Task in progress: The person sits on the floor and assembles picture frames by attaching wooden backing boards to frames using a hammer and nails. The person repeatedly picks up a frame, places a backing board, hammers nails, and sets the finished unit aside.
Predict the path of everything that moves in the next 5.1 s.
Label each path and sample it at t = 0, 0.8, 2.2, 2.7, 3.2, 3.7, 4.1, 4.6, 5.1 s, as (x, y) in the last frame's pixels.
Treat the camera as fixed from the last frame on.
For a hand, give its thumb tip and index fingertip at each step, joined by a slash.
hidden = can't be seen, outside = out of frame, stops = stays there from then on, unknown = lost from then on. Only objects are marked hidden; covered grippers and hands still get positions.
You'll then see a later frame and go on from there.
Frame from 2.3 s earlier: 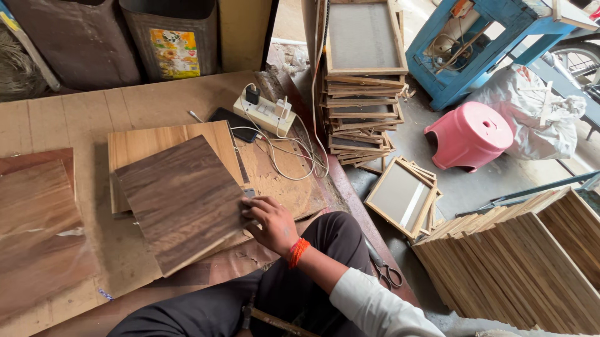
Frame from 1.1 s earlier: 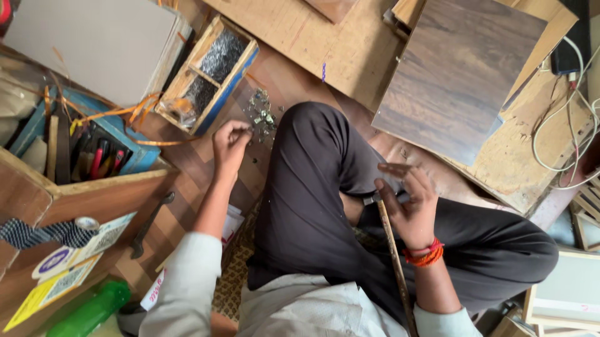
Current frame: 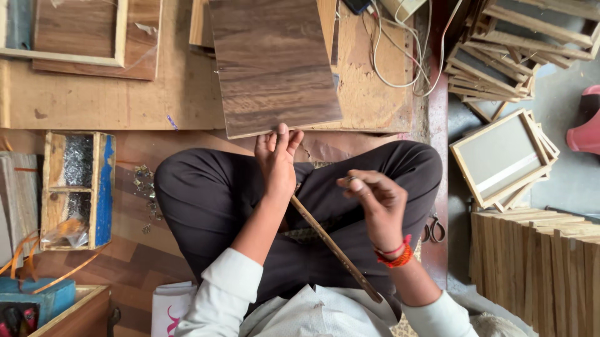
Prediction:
dark wood-grain backed picture frame: (275, 64) (265, 140) (282, 44) (267, 44) (267, 42) (267, 42) (267, 42) (262, 35) (264, 32)
wooden-handled hammer: (330, 243) (330, 243) (330, 243) (330, 243) (330, 243) (322, 224) (365, 142) (335, 118) (335, 110)
left hand: (283, 126)/(281, 121) (293, 127)/(308, 123) (79, 150)/(72, 143) (82, 178)/(85, 169) (84, 170)/(84, 168) (80, 154)/(74, 152) (241, 96)/(239, 90) (295, 89)/(292, 87) (295, 89)/(292, 85)
right hand: (355, 181)/(350, 173) (326, 122)/(314, 115) (363, 66)/(358, 56) (313, 101)/(311, 96) (321, 134)/(321, 122) (333, 256)/(330, 206) (358, 192)/(370, 162) (346, 172)/(350, 145) (346, 170)/(351, 143)

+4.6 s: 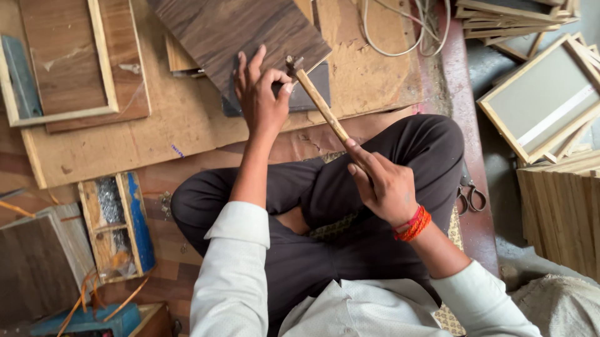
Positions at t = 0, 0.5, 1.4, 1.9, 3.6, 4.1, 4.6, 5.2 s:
dark wood-grain backed picture frame: (239, 39) (239, 36) (241, 36) (240, 32) (215, 52) (219, 55) (219, 55) (226, 61)
wooden-handled hammer: (328, 114) (324, 108) (321, 117) (337, 237) (331, 246) (331, 246) (318, 230) (349, 143)
left hand: (288, 86)/(283, 85) (288, 86)/(283, 83) (276, 90)/(268, 54) (275, 99)/(289, 88) (110, 188)/(105, 185) unknown
right hand: (353, 167)/(351, 139) (351, 167)/(350, 138) (346, 166)/(339, 139) (362, 267)/(351, 239) (304, 97)/(301, 81) (323, 186)/(315, 164) (339, 260)/(319, 223) (367, 193)/(369, 162)

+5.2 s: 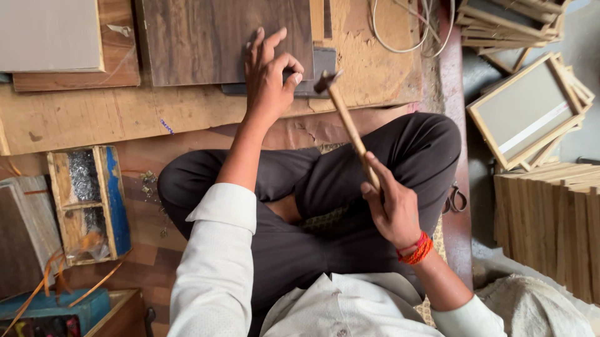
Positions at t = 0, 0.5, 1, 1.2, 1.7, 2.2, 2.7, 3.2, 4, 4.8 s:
dark wood-grain backed picture frame: (228, 36) (227, 37) (228, 37) (227, 44) (228, 36) (266, 23) (266, 23) (266, 23) (266, 23) (271, 30)
wooden-handled hammer: (352, 133) (340, 110) (334, 112) (339, 111) (334, 119) (334, 113) (330, 107) (328, 106) (328, 111) (321, 102)
left hand: (299, 76)/(295, 75) (298, 75)/(292, 75) (283, 75)/(292, 42) (285, 75)/(293, 36) (282, 75)/(287, 36) (199, 93)/(185, 66) (94, 184)/(91, 172) (96, 181)/(88, 187) (278, 59)/(273, 62) (268, 71)/(267, 50)
right hand: (365, 185)/(370, 154) (357, 164)/(356, 135) (357, 166)/(357, 141) (362, 163)/(361, 140) (352, 169)/(350, 136) (347, 162)/(348, 128) (342, 158)/(345, 127) (340, 158)/(343, 126) (342, 165)/(344, 129) (345, 156)/(344, 125)

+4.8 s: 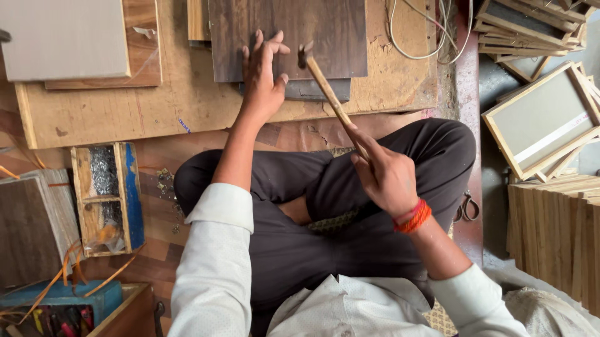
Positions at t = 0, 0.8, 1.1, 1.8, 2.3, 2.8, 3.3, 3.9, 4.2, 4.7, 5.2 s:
dark wood-grain backed picture frame: (289, 36) (290, 43) (291, 36) (294, 14) (262, 38) stops
wooden-handled hammer: (336, 107) (350, 108) (347, 118) (388, 116) (356, 124) (342, 124) (348, 122) (345, 125) (339, 122) (323, 108) (345, 98)
left hand: (284, 75)/(284, 55) (283, 76)/(284, 41) (283, 78)/(285, 44) (297, 101)/(322, 78) (113, 149)/(110, 144) (115, 176)/(114, 170) (96, 173)/(92, 175) (114, 134)/(109, 124) (262, 67)/(259, 66) (280, 73)/(276, 72) (274, 75)/(275, 57)
right hand: (357, 160)/(358, 130) (360, 159)/(360, 137) (365, 170)/(370, 139) (382, 170)/(403, 143) (365, 175)/(373, 146) (350, 174)/(359, 143) (350, 173)/(361, 140) (349, 173)/(360, 141) (348, 171)/(355, 142) (346, 155)/(344, 127) (347, 152)/(349, 131)

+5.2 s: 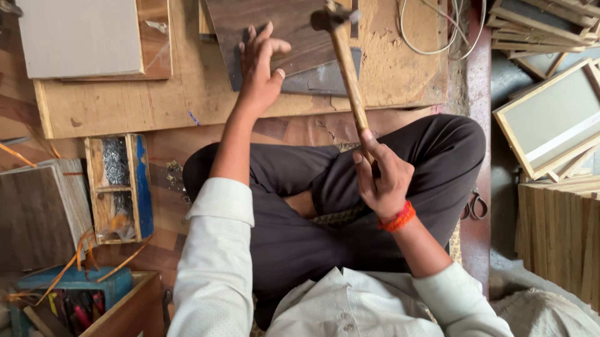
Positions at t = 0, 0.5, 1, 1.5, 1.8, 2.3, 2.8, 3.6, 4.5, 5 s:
dark wood-grain backed picture frame: (274, 34) (274, 30) (271, 24) (269, 8) (266, 5) (265, 9) (275, 17) (338, 138) (562, 117) (559, 119)
wooden-handled hammer: (353, 92) (325, 104) (334, 102) (351, 187) (354, 221) (343, 120) (321, 112) (363, 235) stops
left hand: (283, 70)/(285, 51) (281, 72)/(273, 23) (279, 72)/(270, 23) (287, 82)/(293, 63) (271, 85)/(268, 74) (250, 74)/(240, 80) (255, 73)/(246, 76) (260, 90)/(259, 79) (255, 94)/(252, 79) (245, 106)/(250, 101)
right hand: (354, 146)/(356, 125) (347, 149)/(342, 125) (354, 154)/(353, 134) (369, 231)/(365, 196) (374, 263)/(367, 234) (365, 187)/(368, 163) (350, 162)/(342, 134) (443, 187)/(407, 172) (559, 198)/(549, 192) outside

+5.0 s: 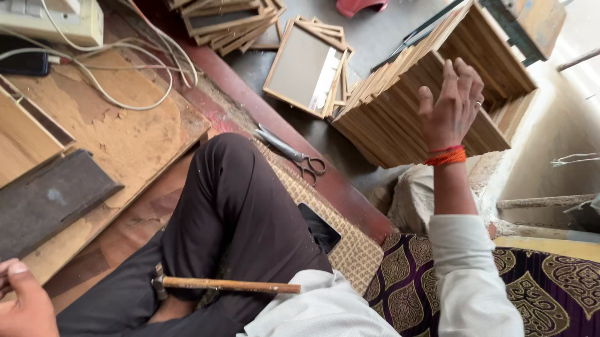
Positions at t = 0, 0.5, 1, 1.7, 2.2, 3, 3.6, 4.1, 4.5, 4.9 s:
empty light wooden frame: (483, 80) (366, 72) (117, 203) (85, 218) outside outside outside outside outside outside
left hand: (19, 280)/(22, 270) (40, 252)/(30, 245) (41, 271)/(30, 241) outside outside outside outside outside outside outside
right hand: (423, 90)/(444, 64) (342, 144)/(335, 140) (222, 211)/(225, 187) (237, 133)/(228, 136) (152, 112)/(134, 110) (126, 158)/(122, 134) (119, 142)/(118, 138) (121, 137)/(113, 126) (117, 139)/(108, 117) (118, 143)/(105, 122)

